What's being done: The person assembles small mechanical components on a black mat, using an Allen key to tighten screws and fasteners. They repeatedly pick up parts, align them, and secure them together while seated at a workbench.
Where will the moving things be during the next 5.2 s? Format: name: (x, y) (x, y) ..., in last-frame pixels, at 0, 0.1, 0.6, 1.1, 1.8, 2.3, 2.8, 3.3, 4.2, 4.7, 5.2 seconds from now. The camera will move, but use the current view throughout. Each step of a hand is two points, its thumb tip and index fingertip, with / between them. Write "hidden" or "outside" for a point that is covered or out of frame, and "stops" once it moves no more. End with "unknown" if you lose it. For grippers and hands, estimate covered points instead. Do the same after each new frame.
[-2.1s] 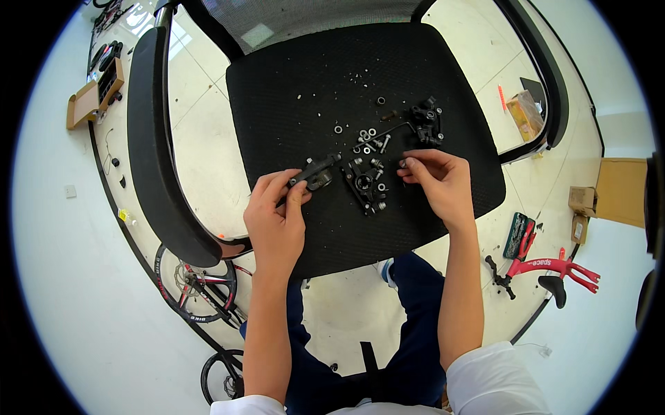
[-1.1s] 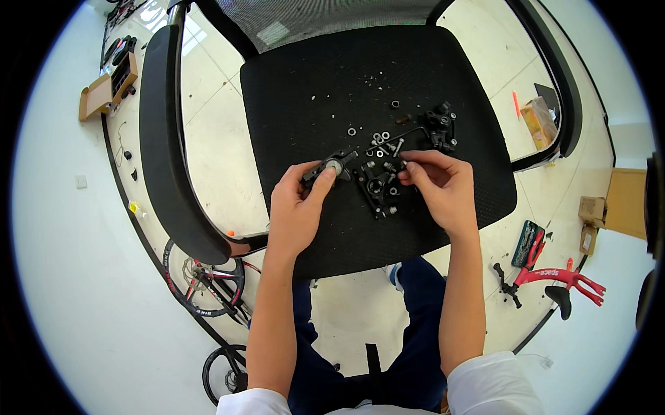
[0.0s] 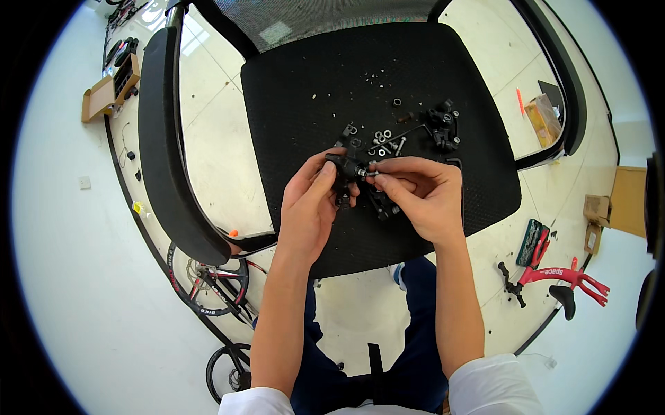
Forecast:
black brake caliper with silver disc: (347, 172) (348, 172) (351, 172) (343, 172) (351, 179) (351, 183) (350, 183) (361, 186) stops
small silver caliper screw: (371, 173) (372, 173) (374, 170) (368, 168) (372, 175) (371, 179) (369, 179) (379, 187) stops
left hand: (328, 162)/(346, 152) (331, 163)/(346, 152) (349, 174)/(346, 155) (346, 179)/(337, 156) (357, 181)/(350, 164) (358, 182)/(353, 170) (364, 185)/(353, 170) (370, 188)/(360, 172) (364, 187)/(358, 169) stops
right hand: (382, 179)/(378, 164) (382, 179)/(378, 164) (386, 169)/(381, 161) (384, 174)/(378, 162) (381, 177)/(377, 166) (382, 181)/(377, 171) (378, 173)/(378, 179) (384, 175)/(384, 178) (381, 180)/(383, 185) (378, 184)/(386, 194) (386, 185)/(389, 187)

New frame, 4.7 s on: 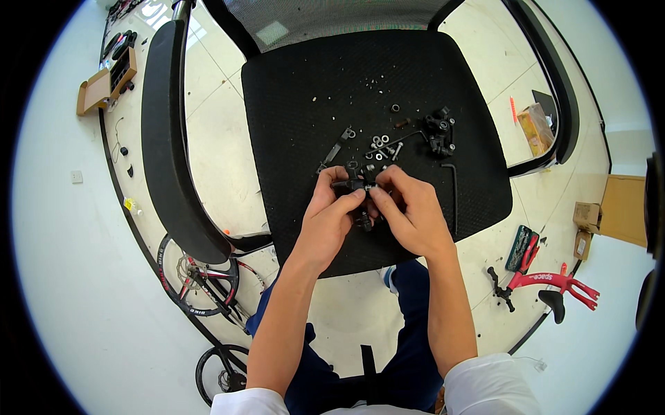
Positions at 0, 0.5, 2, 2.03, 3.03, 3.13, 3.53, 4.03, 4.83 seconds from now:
black brake caliper with silver disc: (354, 186) (355, 188) (355, 187) (353, 186) (347, 185) (347, 185) (299, 176) (300, 180) (350, 196)
black brake caliper with bracket: (383, 209) (383, 209) (383, 209) (383, 209) (383, 209) (383, 209) (383, 209) (437, 158) (473, 174)
small silver caliper screw: (370, 188) (374, 188) hidden hidden (368, 186) (363, 187) (317, 169) (319, 170) hidden
left hand: (360, 189)/(354, 173) (359, 189)/(354, 174) (359, 192)/(355, 174) (359, 192)/(355, 174) (352, 187)/(349, 172) (352, 189)/(350, 174) (321, 175)/(296, 158) (321, 175)/(292, 161) (360, 190)/(358, 173)
right hand: (375, 187)/(382, 197) (382, 188)/(385, 191) (370, 185)/(374, 191) (370, 184)/(375, 191) (373, 185)/(373, 183) (369, 187)/(369, 183) (383, 177)/(405, 162) (432, 174)/(443, 152) (388, 178)/(389, 168)

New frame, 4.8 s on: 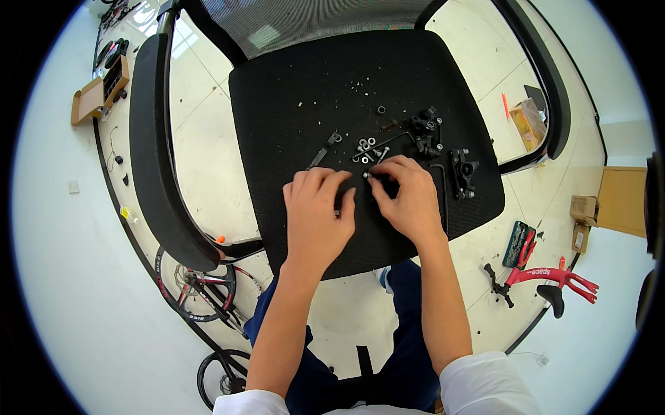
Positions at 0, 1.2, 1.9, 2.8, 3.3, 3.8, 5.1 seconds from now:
short silver bolt: hidden (346, 193) (349, 192) (372, 181) (357, 187) (349, 179) (337, 149)
silver socket bolt: (368, 176) (364, 179) (368, 179) (394, 187) hidden hidden (351, 189)
left hand: (348, 193)/(346, 177) (346, 199)/(347, 187) (346, 198)/(345, 190) (371, 188)/(369, 177) (357, 193)/(354, 187) (347, 186)/(344, 179) (339, 158)/(329, 145)
right hand: (377, 180)/(378, 170) (391, 177)/(388, 169) (378, 183)/(376, 175) (399, 191)/(402, 185) (368, 171)/(370, 163) (373, 156)/(372, 140) (351, 151)/(348, 145)

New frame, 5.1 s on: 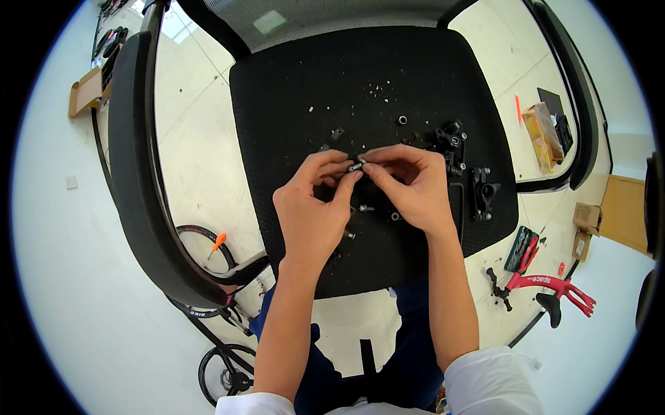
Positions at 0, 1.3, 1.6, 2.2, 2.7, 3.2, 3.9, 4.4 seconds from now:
slim black mounting bracket: (329, 143) (329, 143) (329, 143) (329, 143) (329, 143) (329, 143) (318, 154) (386, 181)
short silver bolt: (354, 167) (349, 188) (359, 185) (359, 185) (359, 185) (359, 185) (359, 185) hidden
silver socket bolt: (366, 209) (421, 198) hidden hidden hidden hidden hidden hidden
thin silver Allen key: (408, 165) (408, 165) (408, 165) (388, 155) stops
left hand: (354, 174)/(344, 159) (352, 192)/(350, 182) (362, 186)/(357, 177) (349, 167)/(347, 167) (354, 185)/(352, 180) (327, 198)/(320, 192) (318, 172)/(305, 161) (368, 209)/(359, 191)
right hand: (368, 166)/(364, 158) (428, 207)/(430, 201) (410, 203)/(415, 195) (410, 184)/(410, 176) (408, 173)/(410, 166) (416, 200)/(421, 193) (377, 193)/(386, 187) (383, 169)/(375, 163)

